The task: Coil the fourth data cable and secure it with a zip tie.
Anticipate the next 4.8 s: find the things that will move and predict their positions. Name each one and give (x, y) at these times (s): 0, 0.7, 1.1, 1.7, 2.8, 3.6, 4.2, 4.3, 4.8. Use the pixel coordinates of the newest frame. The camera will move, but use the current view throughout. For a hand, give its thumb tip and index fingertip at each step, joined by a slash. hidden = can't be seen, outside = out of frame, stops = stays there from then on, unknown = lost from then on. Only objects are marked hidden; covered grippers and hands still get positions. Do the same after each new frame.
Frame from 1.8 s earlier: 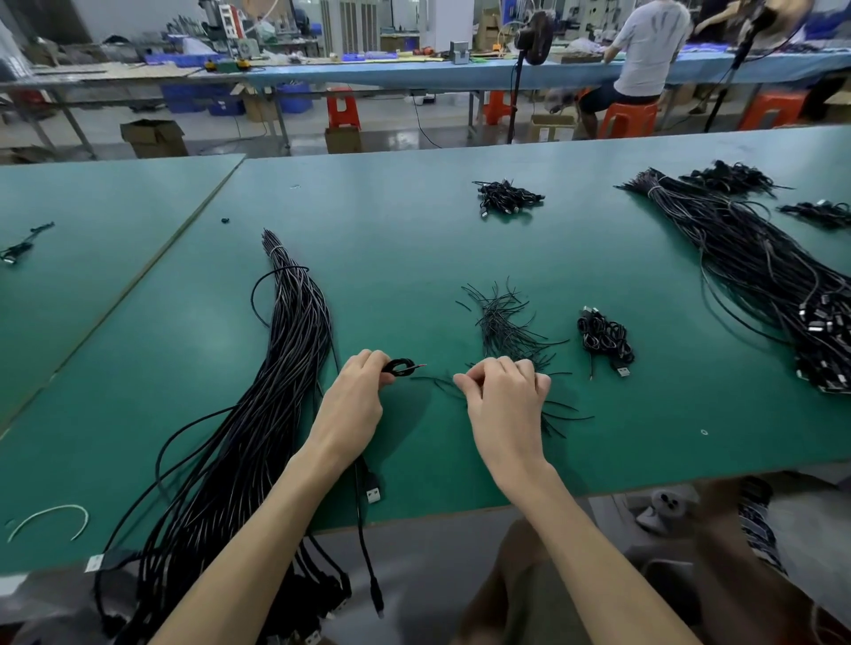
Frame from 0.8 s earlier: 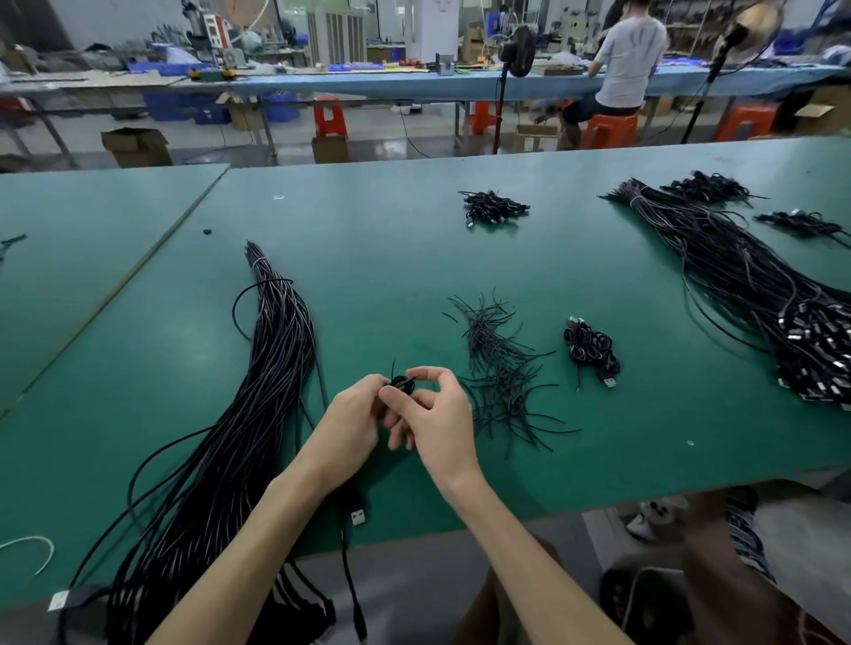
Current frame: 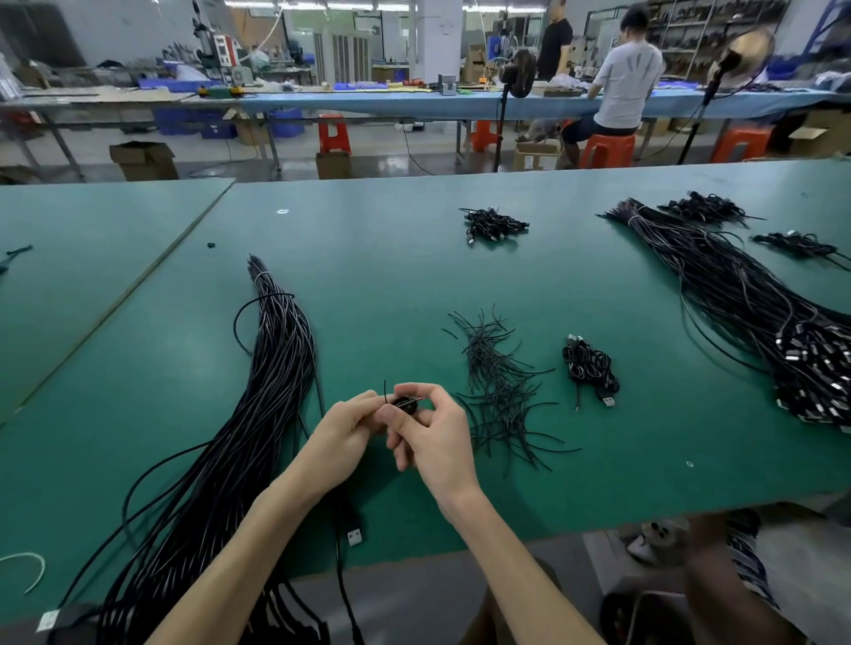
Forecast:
black USB data cable: (402, 404) (389, 404) (382, 409) (384, 410) (385, 403) (389, 404) (383, 402) (387, 403) (394, 404)
thin black zip tie: (386, 392) (380, 390) (376, 394) (381, 391) (377, 407) (385, 409) (390, 409) (392, 408) (399, 411)
left hand: (368, 417)/(400, 422) (378, 393)/(388, 426) (369, 392)/(388, 422) (374, 393)/(379, 421) (371, 391)/(382, 407) (385, 395)/(383, 420) (376, 389)/(375, 416) (380, 392)/(384, 413) (391, 416)/(397, 386)
right hand: (385, 404)/(399, 392) (380, 419)/(391, 390) (371, 422)/(387, 369) (372, 421)/(390, 366) (372, 411)/(390, 425) (390, 407)/(396, 418) (397, 408)/(388, 415) (402, 405)/(393, 416) (407, 405)/(406, 420)

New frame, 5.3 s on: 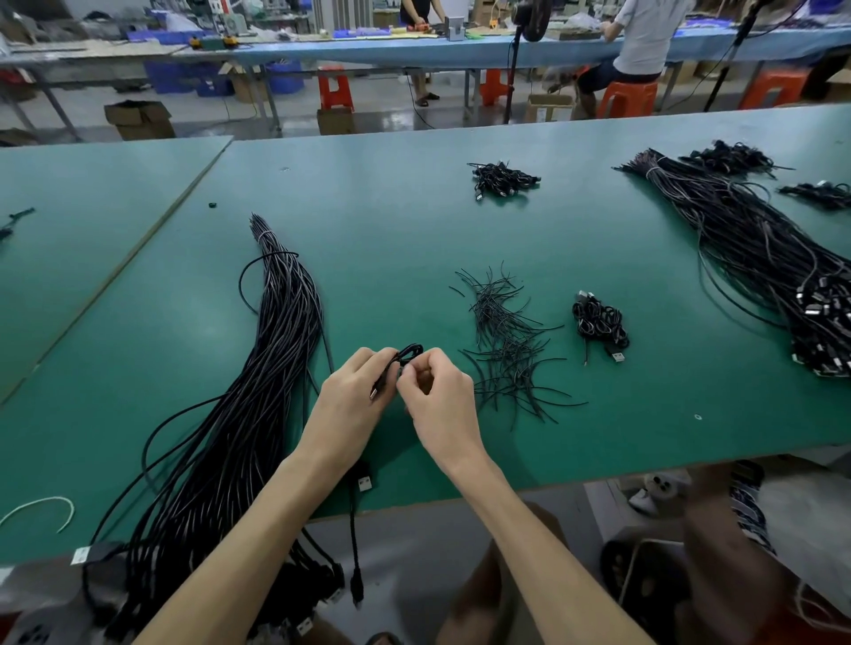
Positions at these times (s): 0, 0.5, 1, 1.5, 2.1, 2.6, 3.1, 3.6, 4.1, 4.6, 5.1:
left hand: (393, 368)/(395, 355) (385, 360)/(389, 347) (380, 351)/(396, 350) (384, 356)/(398, 355) (387, 356)/(401, 365) (394, 363)/(412, 341) (391, 366)/(409, 366) (386, 368)/(390, 356) (383, 366)/(390, 371) (390, 370)/(397, 383) (385, 374)/(394, 392)
right hand: (405, 364)/(406, 379) (409, 358)/(395, 373) (409, 359)/(398, 369) (389, 377)/(391, 375) (399, 367)/(402, 390) (427, 354)/(416, 378) (406, 368)/(406, 384) (397, 369)/(395, 382) (401, 372)/(401, 366) (412, 387)/(409, 383) (430, 407)/(409, 383)

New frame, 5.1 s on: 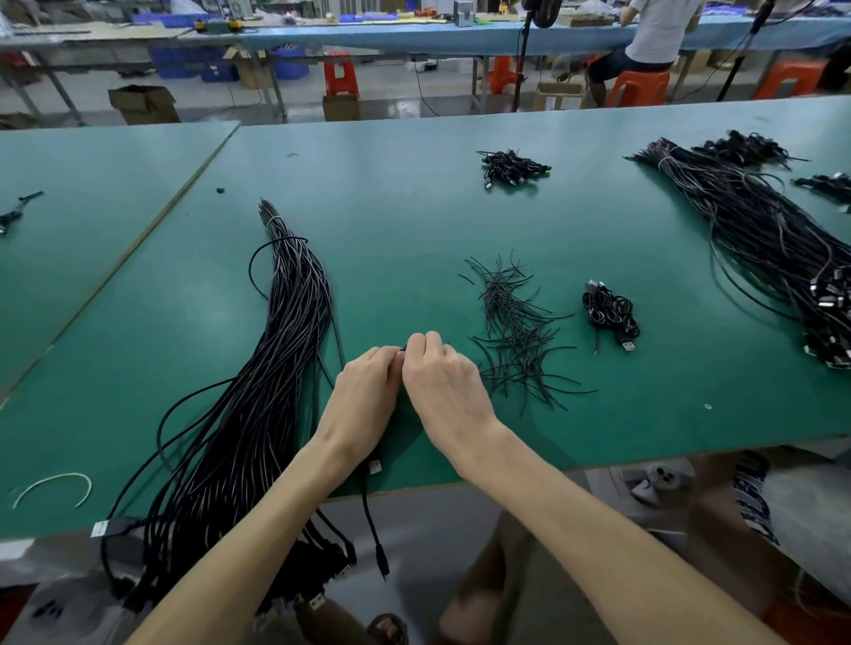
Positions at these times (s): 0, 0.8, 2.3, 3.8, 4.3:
black USB data cable: (402, 350) (381, 326) (424, 341) (417, 354) (399, 349)
thin black zip tie: hidden (384, 337) (429, 342) (420, 357) (405, 361)
left hand: (395, 360)/(404, 378) (382, 340)/(399, 328) (397, 343)/(409, 325) (417, 362)/(422, 353) (405, 350)/(413, 347)
right hand: (440, 392)/(419, 368) (385, 344)/(382, 349) (437, 344)/(440, 355) (424, 367)/(431, 380) (411, 399)/(395, 374)

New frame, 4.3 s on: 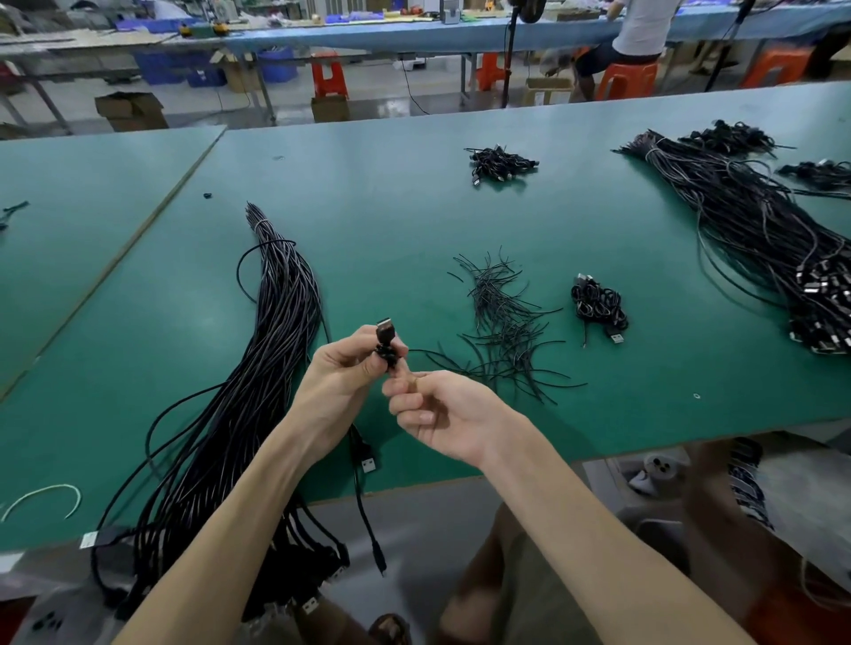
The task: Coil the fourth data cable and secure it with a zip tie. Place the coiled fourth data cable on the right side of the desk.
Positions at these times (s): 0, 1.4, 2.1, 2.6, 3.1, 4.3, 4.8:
black USB data cable: (387, 350) (388, 353) (397, 366) (403, 366) (395, 361) (559, 309) (581, 305)
left hand: (391, 351)/(400, 348) (390, 351)/(394, 344) (408, 369)/(408, 351) (404, 362)/(404, 344) (393, 351)/(403, 342) (558, 298)/(547, 304) (550, 310)/(560, 298)
right hand: (401, 400)/(384, 375) (399, 374)/(388, 368) (406, 351)/(404, 373) (404, 348)/(425, 368) (426, 343)/(425, 365) (416, 393)/(422, 400) (399, 385)/(400, 377)

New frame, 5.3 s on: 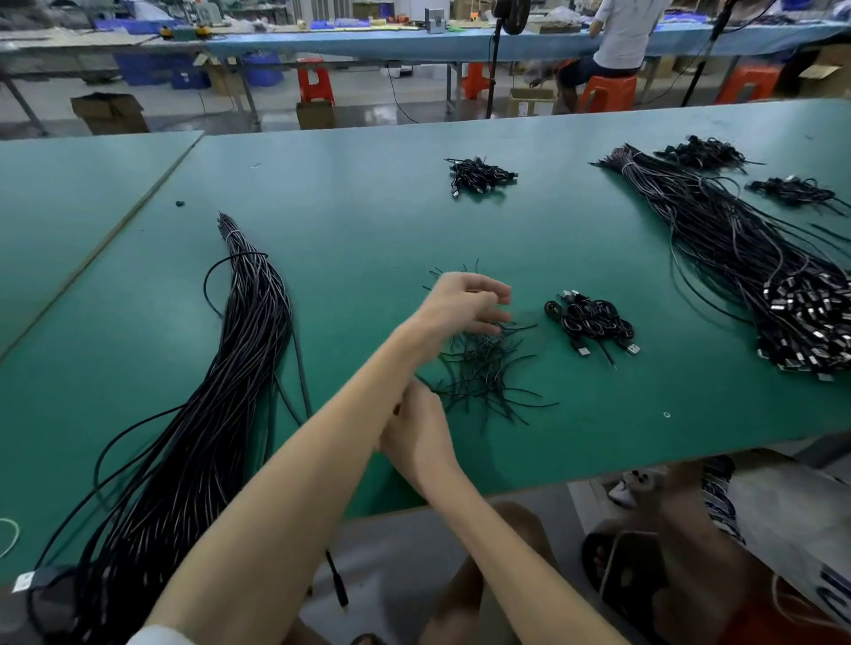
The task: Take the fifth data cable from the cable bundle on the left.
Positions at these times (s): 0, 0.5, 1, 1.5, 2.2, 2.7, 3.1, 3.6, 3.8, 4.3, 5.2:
black USB data cable: (302, 376) (302, 376) (279, 415) (297, 388) (337, 348) (301, 332) (292, 307) (324, 311) (365, 342) (383, 317) (429, 341)
left hand: (486, 303)/(502, 298) (318, 350)/(280, 345) (316, 360)/(301, 378) (350, 342)/(347, 351) (386, 339)/(387, 351) (376, 342)/(388, 358) (349, 311)/(362, 319) (369, 311)/(382, 321) (408, 330)/(413, 357) (379, 292)/(394, 288) (372, 374)/(374, 379)
right hand: (374, 397)/(373, 406) (368, 376)/(361, 396) (365, 383)/(359, 400) (340, 389)/(348, 401) (373, 370)/(373, 423) (375, 367)/(373, 415) (366, 378)/(364, 423) (349, 398)/(357, 441) (350, 394)/(356, 441) (361, 379)/(353, 421) (375, 369)/(380, 371)

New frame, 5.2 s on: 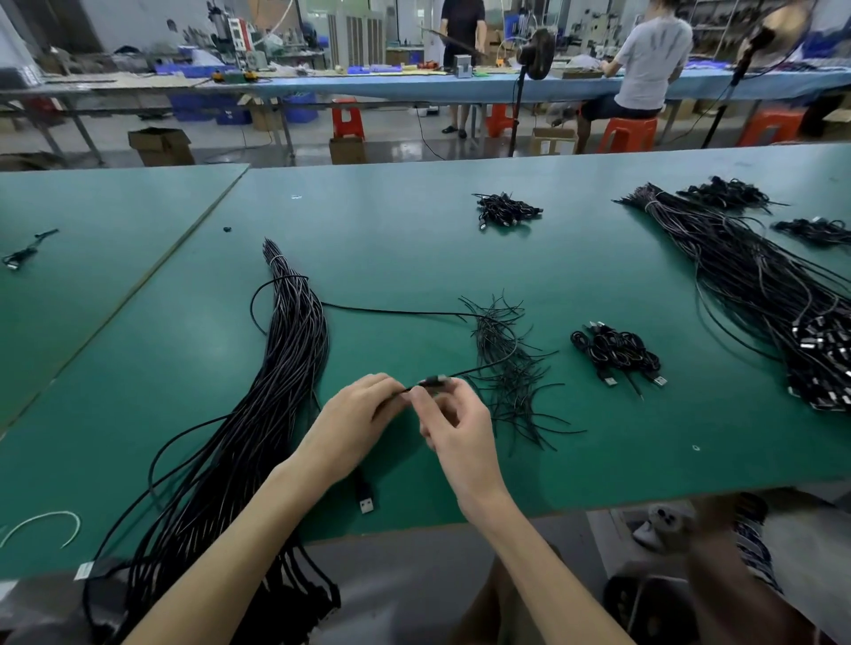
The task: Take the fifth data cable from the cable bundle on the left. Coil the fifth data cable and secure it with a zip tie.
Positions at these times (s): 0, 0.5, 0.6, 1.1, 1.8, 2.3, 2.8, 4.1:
black USB data cable: (512, 348) (507, 339) (507, 339) (501, 344) (495, 370) (472, 380) (375, 411) (369, 396)
left hand: (406, 392)/(408, 398) (361, 342)/(389, 364) (351, 337)/(383, 364) (344, 343)/(338, 388) (414, 405)/(412, 397) (395, 386)/(407, 369) (316, 339)/(337, 365) (325, 344)/(355, 358)
right hand: (413, 387)/(416, 390) (398, 406)/(405, 366) (402, 406)/(410, 373) (391, 415)/(392, 415) (432, 400)/(421, 388) (419, 397)/(407, 387) (390, 418)/(383, 427) (394, 410)/(384, 424)

